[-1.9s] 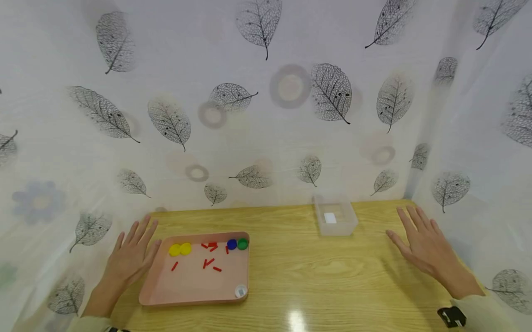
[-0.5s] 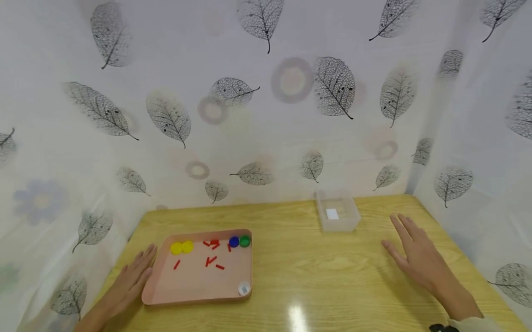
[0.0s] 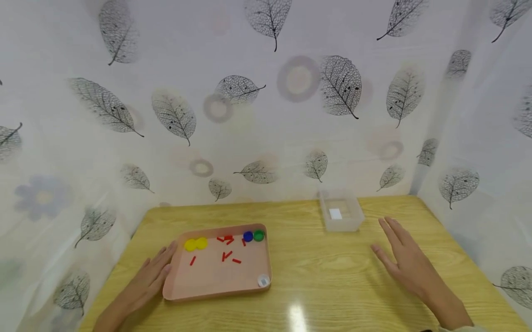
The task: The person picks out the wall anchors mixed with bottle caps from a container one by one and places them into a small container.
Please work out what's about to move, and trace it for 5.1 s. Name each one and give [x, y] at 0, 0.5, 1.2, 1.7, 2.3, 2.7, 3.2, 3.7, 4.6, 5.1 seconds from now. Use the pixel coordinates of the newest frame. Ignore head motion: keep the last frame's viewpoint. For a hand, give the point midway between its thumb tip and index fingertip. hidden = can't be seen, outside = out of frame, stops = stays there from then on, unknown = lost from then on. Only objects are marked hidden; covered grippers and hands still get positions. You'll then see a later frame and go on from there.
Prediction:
pink plastic tray: [220, 262] [248, 260] [278, 264] [279, 260] stops
red wall anchor: [237, 261] [237, 261] [237, 261] [237, 261] [237, 261] [237, 261] [237, 261] [293, 263] [296, 253] [320, 216]
left hand: [174, 255] [201, 254] [230, 255] [231, 250] stops
right hand: [377, 232] [359, 233] [332, 227] [309, 228] [300, 239] [296, 252] [295, 259] [294, 265] [297, 255] [321, 222]

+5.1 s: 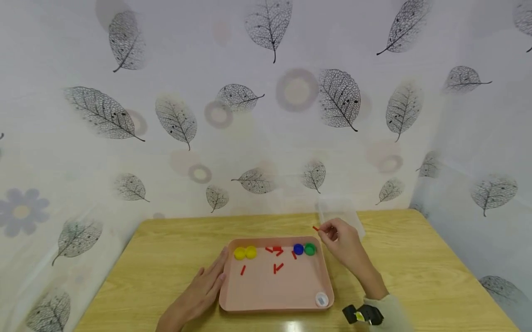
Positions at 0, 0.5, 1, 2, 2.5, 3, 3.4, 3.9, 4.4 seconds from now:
red wall anchor: [317, 229] [339, 223] [339, 220] hidden hidden hidden hidden hidden hidden
right hand: [319, 234] [342, 227] [343, 225] [331, 227] [313, 235] [292, 249] [286, 256] [280, 263] [277, 264]

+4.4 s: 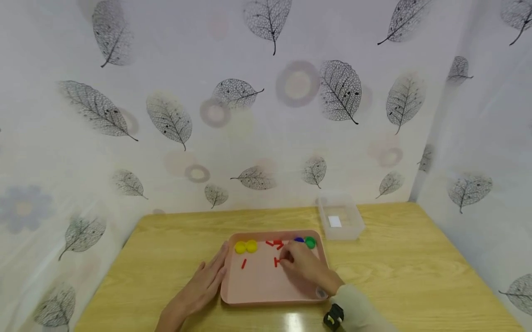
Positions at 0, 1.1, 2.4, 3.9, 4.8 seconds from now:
red wall anchor: [280, 260] [298, 240] [345, 217] hidden hidden
right hand: [279, 261] [298, 240] [347, 219] [307, 231] [281, 256]

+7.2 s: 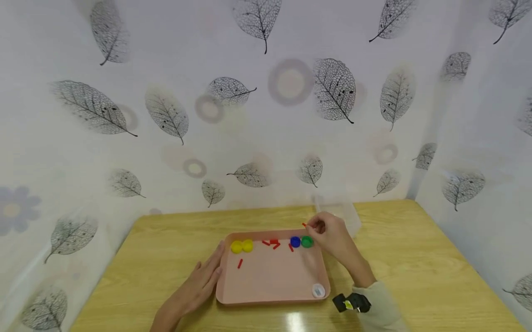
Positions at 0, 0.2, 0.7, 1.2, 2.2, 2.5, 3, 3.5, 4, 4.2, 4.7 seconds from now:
red wall anchor: [306, 225] [315, 218] [333, 213] [337, 217] hidden hidden hidden hidden hidden hidden hidden
right hand: [308, 229] [317, 221] [335, 216] [339, 219] [337, 220] [333, 219] [314, 228] [296, 241] [290, 253] stops

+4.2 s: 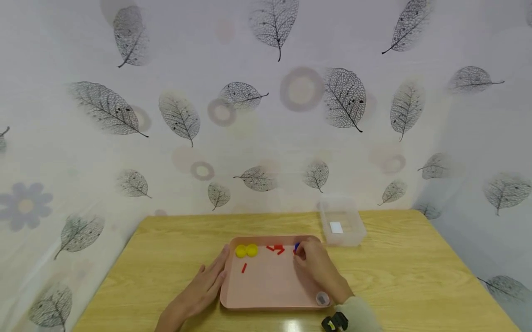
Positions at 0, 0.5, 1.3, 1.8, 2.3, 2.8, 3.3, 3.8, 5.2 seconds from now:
red wall anchor: [295, 254] [294, 254] [289, 256] [296, 244] [308, 228] [325, 219] [337, 220] [337, 222] hidden
right hand: [297, 258] [296, 259] [294, 259] [298, 251] [313, 234] [330, 225] [342, 227] [342, 227] [306, 233]

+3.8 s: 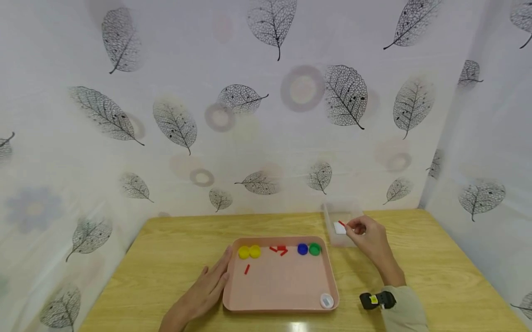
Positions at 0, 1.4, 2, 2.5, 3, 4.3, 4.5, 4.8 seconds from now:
right hand: [348, 228] [312, 236] [290, 249] [286, 255] [284, 257] [279, 255] [279, 253] [281, 249]

